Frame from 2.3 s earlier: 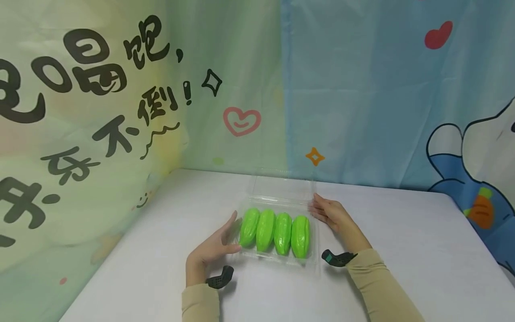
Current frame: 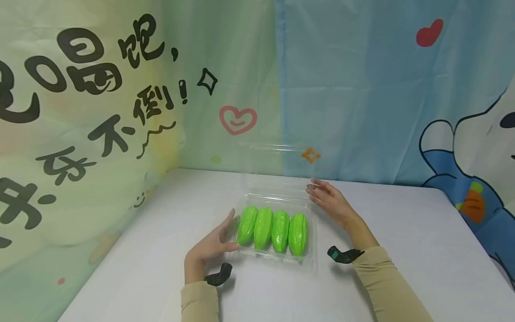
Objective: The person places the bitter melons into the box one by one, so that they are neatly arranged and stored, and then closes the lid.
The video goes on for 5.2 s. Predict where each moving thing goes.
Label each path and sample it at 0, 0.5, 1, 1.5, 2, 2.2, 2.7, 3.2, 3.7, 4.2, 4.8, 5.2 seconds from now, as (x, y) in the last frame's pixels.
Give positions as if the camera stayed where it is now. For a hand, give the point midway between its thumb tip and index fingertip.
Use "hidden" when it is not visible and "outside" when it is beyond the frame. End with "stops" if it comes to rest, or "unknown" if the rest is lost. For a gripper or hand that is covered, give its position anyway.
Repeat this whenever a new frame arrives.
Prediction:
clear plastic clamshell box: (275, 213) (275, 214) (274, 216) (274, 219) (273, 224) (273, 225) (272, 226) (272, 227) (272, 225) stops
right hand: (318, 184) (319, 182) (318, 184) (320, 192) (320, 197) (319, 198) (318, 202) (317, 203) (318, 204) (319, 203) (320, 212) (319, 220)

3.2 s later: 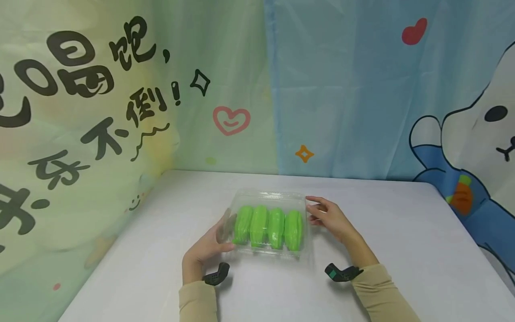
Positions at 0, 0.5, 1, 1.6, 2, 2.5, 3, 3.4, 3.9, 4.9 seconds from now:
clear plastic clamshell box: (268, 224) (267, 223) (270, 222) (271, 222) (271, 221) (272, 218) (272, 218) (272, 215) stops
left hand: (240, 224) (230, 220) (239, 211) (240, 215) (241, 222) (239, 220) (239, 222) (239, 229) stops
right hand: (311, 200) (312, 200) (313, 200) (314, 209) (313, 217) (316, 217) (315, 221) (315, 227) (314, 237) (315, 236)

